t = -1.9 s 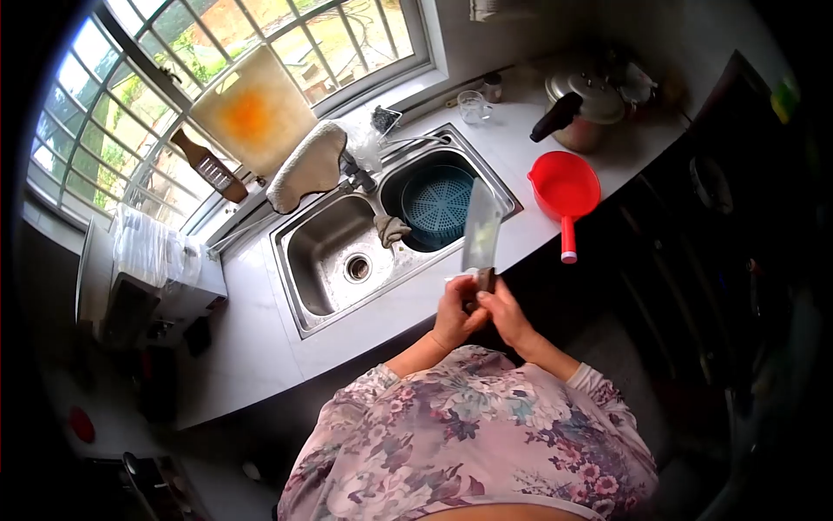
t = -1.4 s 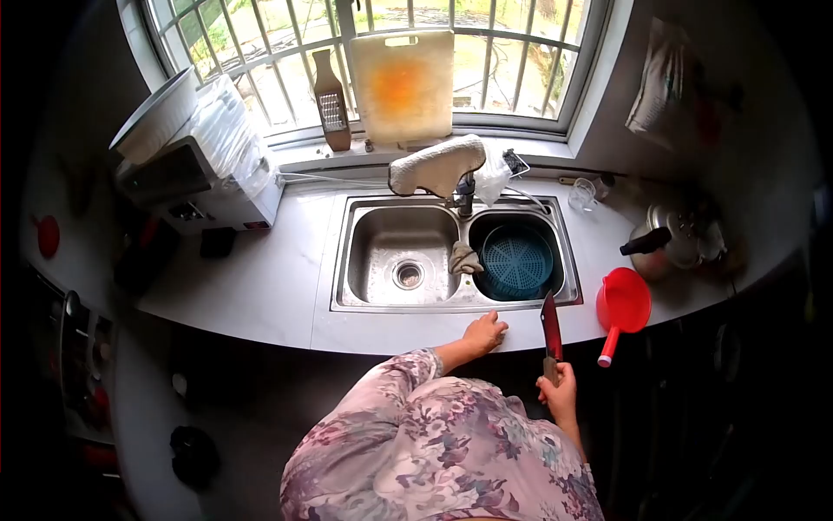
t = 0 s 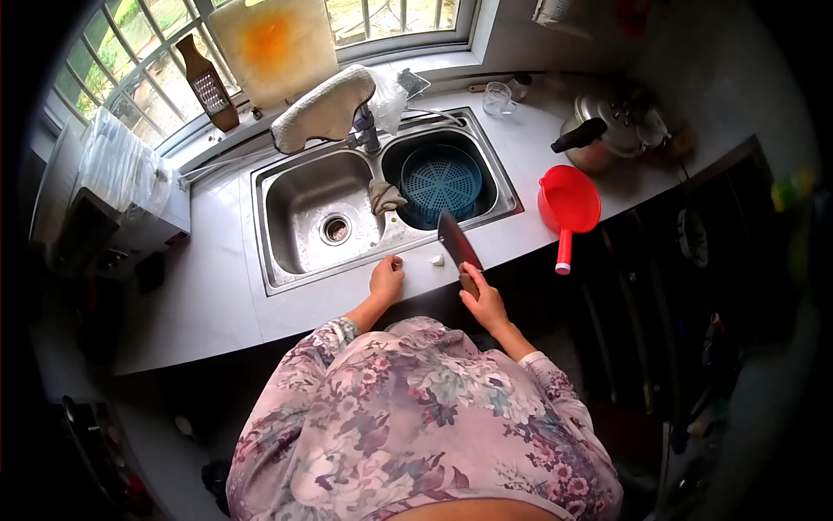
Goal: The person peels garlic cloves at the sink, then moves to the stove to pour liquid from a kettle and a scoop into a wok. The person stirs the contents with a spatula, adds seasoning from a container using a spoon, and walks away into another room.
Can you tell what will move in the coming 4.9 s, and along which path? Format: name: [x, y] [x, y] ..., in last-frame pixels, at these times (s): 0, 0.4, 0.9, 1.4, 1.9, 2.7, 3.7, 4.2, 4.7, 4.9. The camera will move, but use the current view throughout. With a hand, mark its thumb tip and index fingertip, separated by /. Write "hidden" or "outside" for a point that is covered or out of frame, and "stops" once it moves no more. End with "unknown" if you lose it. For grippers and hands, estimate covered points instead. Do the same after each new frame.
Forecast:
cleaver with wooden handle: [459, 251] [447, 264] [474, 246] [471, 228] [479, 227] stops
garlic cloves: [437, 260] [434, 260] [430, 260] [427, 260] [447, 268] [489, 270] [472, 324] [480, 336] [444, 338] [444, 338]
left hand: [398, 271]/[398, 261] [399, 272]/[399, 262] [442, 271]/[439, 257] [428, 249]/[424, 252] [449, 258]/[448, 258] [529, 278]/[529, 279] [439, 316]/[451, 316] [510, 355]/[506, 353] [450, 345]/[450, 347] [445, 342]/[439, 343]
right hand: [463, 292]/[469, 263] [464, 302]/[459, 276] [478, 285]/[484, 259] [481, 262]/[485, 240] [463, 259]/[458, 259] [544, 283]/[540, 282] [479, 339]/[469, 325] [517, 350]/[511, 350] [463, 397]/[461, 397] [436, 410]/[436, 410]

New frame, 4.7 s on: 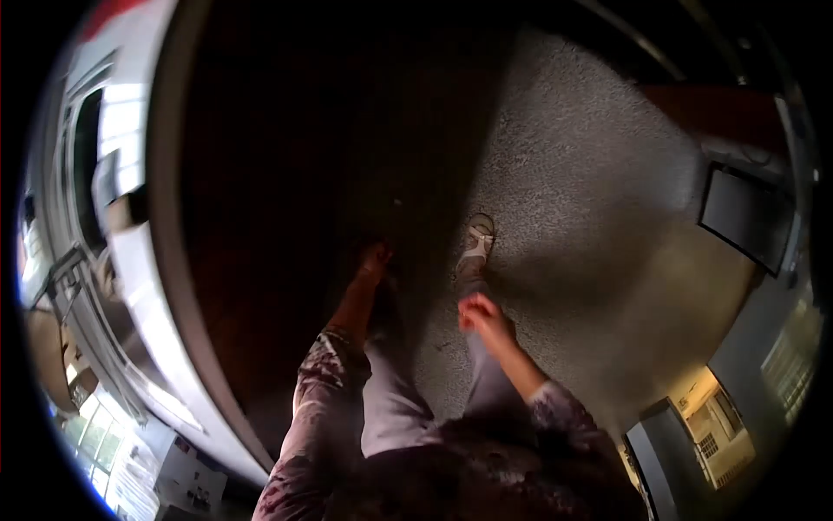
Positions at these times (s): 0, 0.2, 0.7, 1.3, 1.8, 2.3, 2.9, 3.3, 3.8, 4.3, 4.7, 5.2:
garlic cloves: [397, 202] [397, 202] [401, 208] [412, 229] hidden hidden hidden hidden hidden hidden hidden hidden
left hand: [384, 240]/[386, 242] [396, 212]/[390, 223] [395, 194]/[394, 199] [396, 218]/[407, 234] unknown
right hand: [464, 308]/[462, 307] [462, 322]/[462, 320] [453, 312]/[455, 307] [467, 281]/[463, 272] unknown

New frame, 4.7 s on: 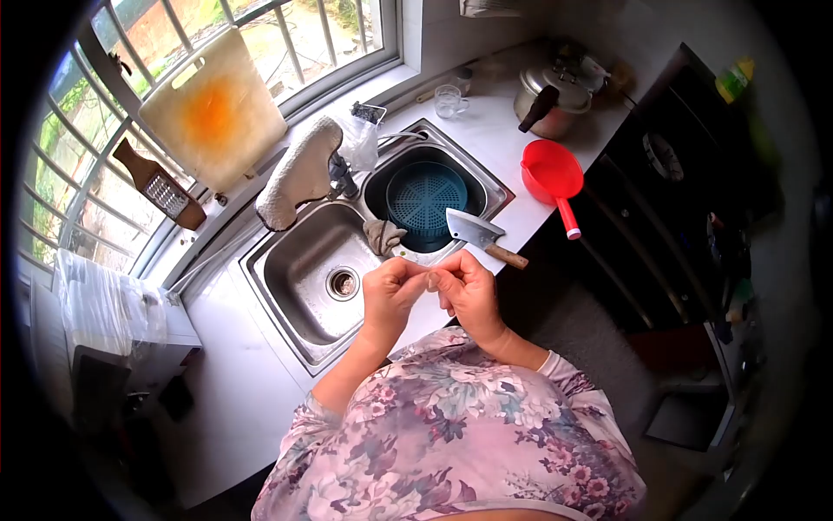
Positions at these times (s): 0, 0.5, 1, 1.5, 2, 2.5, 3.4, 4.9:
garlic cloves: [431, 277] [425, 287] [433, 290] [436, 284] [463, 285] [457, 277] [449, 276] [447, 290]
left hand: [429, 274]/[426, 275] [416, 290]/[418, 292] [424, 287]/[422, 292] [434, 287]/[433, 291] [407, 281]/[399, 281] [454, 290]/[447, 275] [436, 274]/[434, 280] [433, 286]/[428, 288]
right hand: [438, 271]/[439, 278] [432, 278]/[433, 282] [443, 275]/[432, 284] [443, 283]/[432, 284] [484, 262]/[453, 262] [486, 258]/[459, 253] [457, 275]/[452, 270] [463, 284]/[466, 288]

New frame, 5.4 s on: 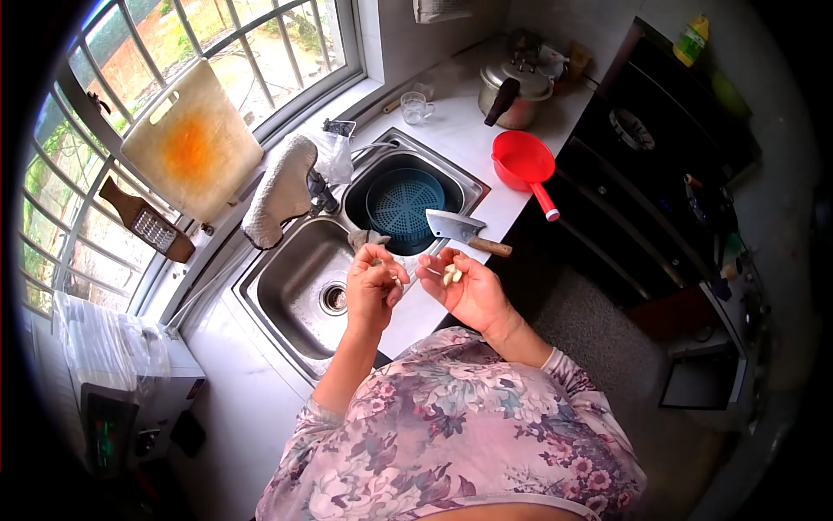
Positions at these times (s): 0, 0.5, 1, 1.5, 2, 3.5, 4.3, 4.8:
garlic cloves: [452, 274] [441, 266] [427, 268] [446, 276] [413, 287] hidden hidden hidden
left hand: [390, 272]/[388, 266] [444, 284]/[431, 274] [417, 270]/[413, 275] [399, 260]/[404, 273] [390, 284]/[387, 269] [264, 332]/[262, 324] [275, 323]/[274, 319] [275, 311]/[271, 306]
right hand: [458, 255]/[441, 257] [472, 241]/[431, 246] [447, 260]/[428, 264] [449, 259]/[436, 265] [416, 268]/[406, 276] [271, 255]/[267, 260] [263, 264]/[260, 267] [303, 227]/[301, 233]

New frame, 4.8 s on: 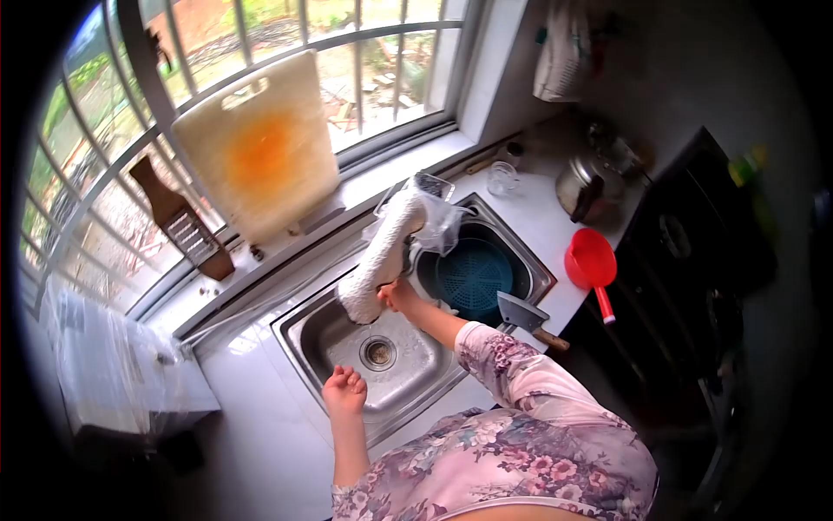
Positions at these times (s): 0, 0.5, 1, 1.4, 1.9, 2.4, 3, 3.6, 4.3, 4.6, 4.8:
metal spatula with wooden handle: hidden hidden hidden hidden hidden [727, 316] [727, 316] [731, 320] [753, 337] [751, 322] [742, 322]
left hand: [341, 374]/[337, 368] [412, 373]/[421, 368] [429, 370]/[455, 380] [418, 404]/[451, 390] [540, 452]/[544, 412] [629, 402]/[634, 387] [682, 350]/[679, 345] [735, 325]/[733, 330] [748, 365]/[746, 365] [721, 342]/[719, 344] [690, 328]/[689, 327]
right hand: [382, 287]/[378, 293] [456, 373]/[446, 364] [478, 412]/[474, 390] [488, 429]/[478, 423] [577, 415]/[568, 412] [654, 416]/[658, 407] [702, 373]/[698, 369] [721, 358]/[718, 355] [754, 345]/[751, 344] [753, 343]/[753, 341] [755, 341]/[756, 336]

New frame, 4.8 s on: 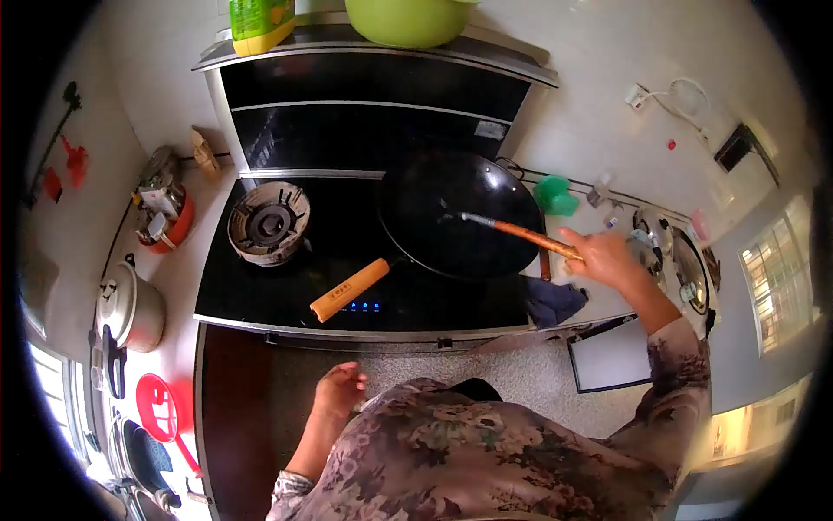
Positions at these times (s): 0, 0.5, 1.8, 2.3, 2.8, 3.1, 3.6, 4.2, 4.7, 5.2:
metal spatula with wooden handle: [514, 231] [491, 224] [503, 213] [526, 254] [488, 244] [505, 225] [503, 270] [520, 248] stops
left hand: [349, 372]/[352, 367] [351, 366]/[355, 359] [354, 373]/[357, 368] [359, 364]/[363, 360] [307, 376]/[312, 373] [298, 376]/[302, 371] [299, 363]/[303, 357] [292, 373]/[293, 369] [176, 230]/[178, 230] [178, 194]/[178, 196]
right hand: [577, 258]/[573, 242] [525, 231]/[525, 230] [529, 253]/[530, 235] [544, 288]/[537, 278] [530, 260]/[525, 251] [503, 256]/[509, 236] [532, 283]/[515, 289] [559, 297]/[553, 300] [530, 360]/[526, 367] [470, 403]/[460, 410]

